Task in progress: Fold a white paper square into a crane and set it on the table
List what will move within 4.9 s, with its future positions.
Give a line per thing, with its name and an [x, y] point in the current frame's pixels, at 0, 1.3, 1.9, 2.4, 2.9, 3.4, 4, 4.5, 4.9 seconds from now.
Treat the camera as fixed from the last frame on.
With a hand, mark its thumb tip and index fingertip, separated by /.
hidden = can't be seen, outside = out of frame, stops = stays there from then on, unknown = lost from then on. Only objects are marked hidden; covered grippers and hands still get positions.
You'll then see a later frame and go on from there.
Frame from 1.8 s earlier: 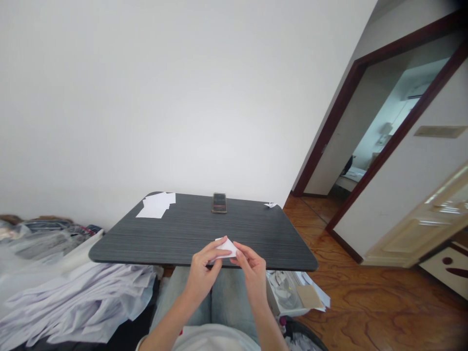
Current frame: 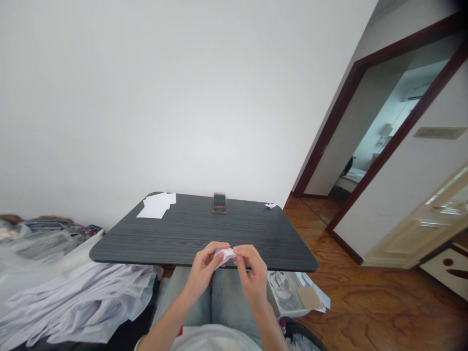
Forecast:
right hand: [241, 258]/[233, 257] [236, 254]/[233, 249] [233, 257]/[230, 246] [237, 252]/[234, 245] [238, 253]/[231, 252] [238, 254]/[232, 254] [232, 255]/[227, 251] [233, 257]/[226, 254] [230, 259]/[223, 253]

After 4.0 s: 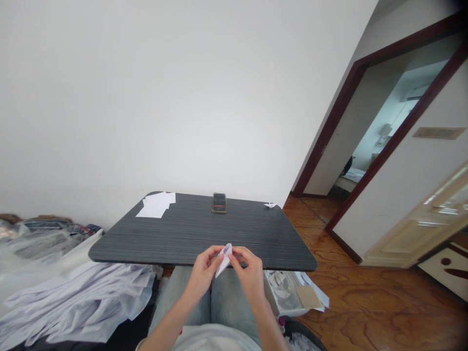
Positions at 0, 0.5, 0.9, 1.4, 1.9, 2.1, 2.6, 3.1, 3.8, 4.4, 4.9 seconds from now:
left hand: [226, 255]/[230, 250] [223, 253]/[226, 251] [224, 253]/[224, 251] [225, 258]/[227, 248] [221, 253]/[224, 245] [222, 253]/[225, 245] [224, 253]/[227, 246] [224, 253]/[227, 245] [226, 255]/[229, 243] [218, 247]/[222, 236] [218, 249]/[220, 236]
right hand: [231, 255]/[227, 251] [233, 256]/[225, 254] [229, 258]/[223, 253] [233, 256]/[226, 255] [226, 262]/[223, 252] [224, 260]/[223, 253] [230, 259]/[223, 258] [229, 260]/[223, 259] [233, 260]/[223, 263] [228, 262]/[218, 265] [229, 253]/[228, 251]

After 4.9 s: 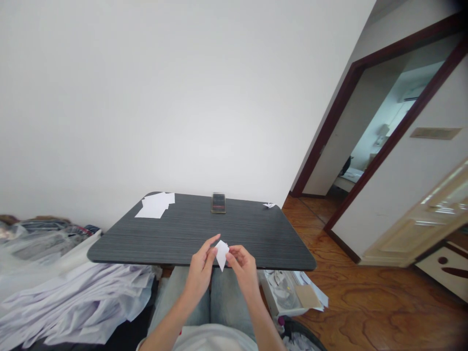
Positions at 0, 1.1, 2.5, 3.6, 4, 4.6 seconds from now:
right hand: [229, 253]/[228, 251] [222, 258]/[222, 267] [227, 253]/[226, 262] stops

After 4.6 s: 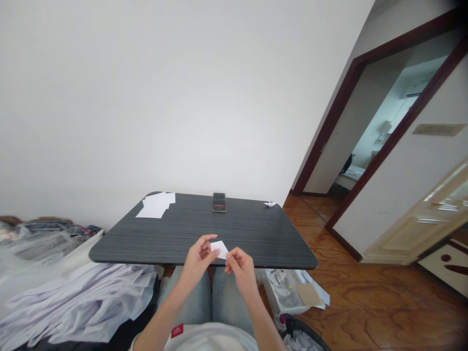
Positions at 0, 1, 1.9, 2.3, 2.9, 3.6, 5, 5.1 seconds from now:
partly folded white paper crane: [219, 250] [228, 252] [228, 254] [228, 256] [224, 258] [225, 254] [224, 251] [224, 250]
left hand: [220, 249]/[217, 238] [225, 251]/[222, 262] [229, 258]/[223, 267] [228, 254]/[223, 264] [227, 252]/[222, 261] [225, 252]/[218, 261] [223, 249]/[219, 257] [224, 248]/[219, 257]
right hand: [227, 253]/[227, 262] [233, 249]/[232, 258] [235, 249]/[236, 260] [234, 250]/[238, 261] [230, 252]/[232, 263] [233, 250]/[234, 261] [228, 257]/[230, 245] [228, 257]/[230, 245]

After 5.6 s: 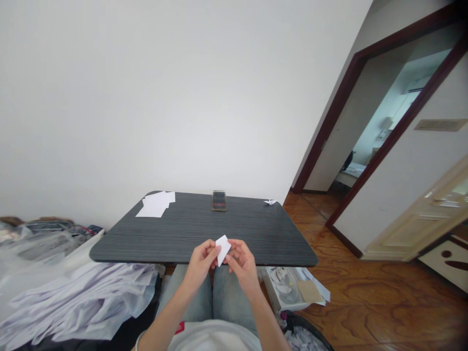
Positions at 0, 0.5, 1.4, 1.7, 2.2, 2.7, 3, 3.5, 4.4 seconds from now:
partly folded white paper crane: [223, 249] [225, 251] [223, 255] [223, 256] [222, 258] [221, 259] [223, 258] [222, 258] [218, 263]
left hand: [223, 246]/[218, 255] [224, 248]/[223, 249] [219, 251]/[225, 247] [219, 254]/[223, 248] [220, 256]/[220, 252] [220, 253]/[218, 256] [221, 252]/[217, 254] [220, 250]/[216, 244] [220, 245]/[217, 251]
right hand: [227, 256]/[229, 243] [230, 252]/[229, 249] [229, 252]/[226, 250] [228, 252]/[226, 251] [227, 255]/[225, 254] [227, 253]/[227, 257] [227, 252]/[228, 256] [224, 253]/[227, 256] [219, 258]/[224, 267]

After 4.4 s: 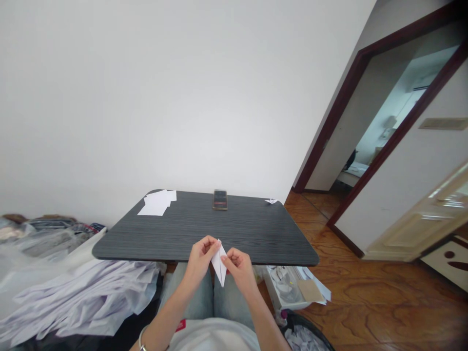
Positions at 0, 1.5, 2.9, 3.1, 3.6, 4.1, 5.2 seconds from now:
partly folded white paper crane: [219, 261] [218, 251] [227, 262] [229, 259] [229, 258] [231, 254] [229, 251]
left hand: [222, 243]/[219, 249] [219, 240]/[216, 249] [230, 257]/[224, 265] [233, 260]/[226, 265] [232, 262]/[225, 269] [231, 259]/[226, 269] [225, 251]/[226, 264]
right hand: [221, 256]/[226, 265] [221, 256]/[217, 266] [228, 253]/[228, 255] [230, 250]/[229, 249] [228, 253]/[226, 254] [227, 254]/[225, 255] [228, 247]/[225, 250]

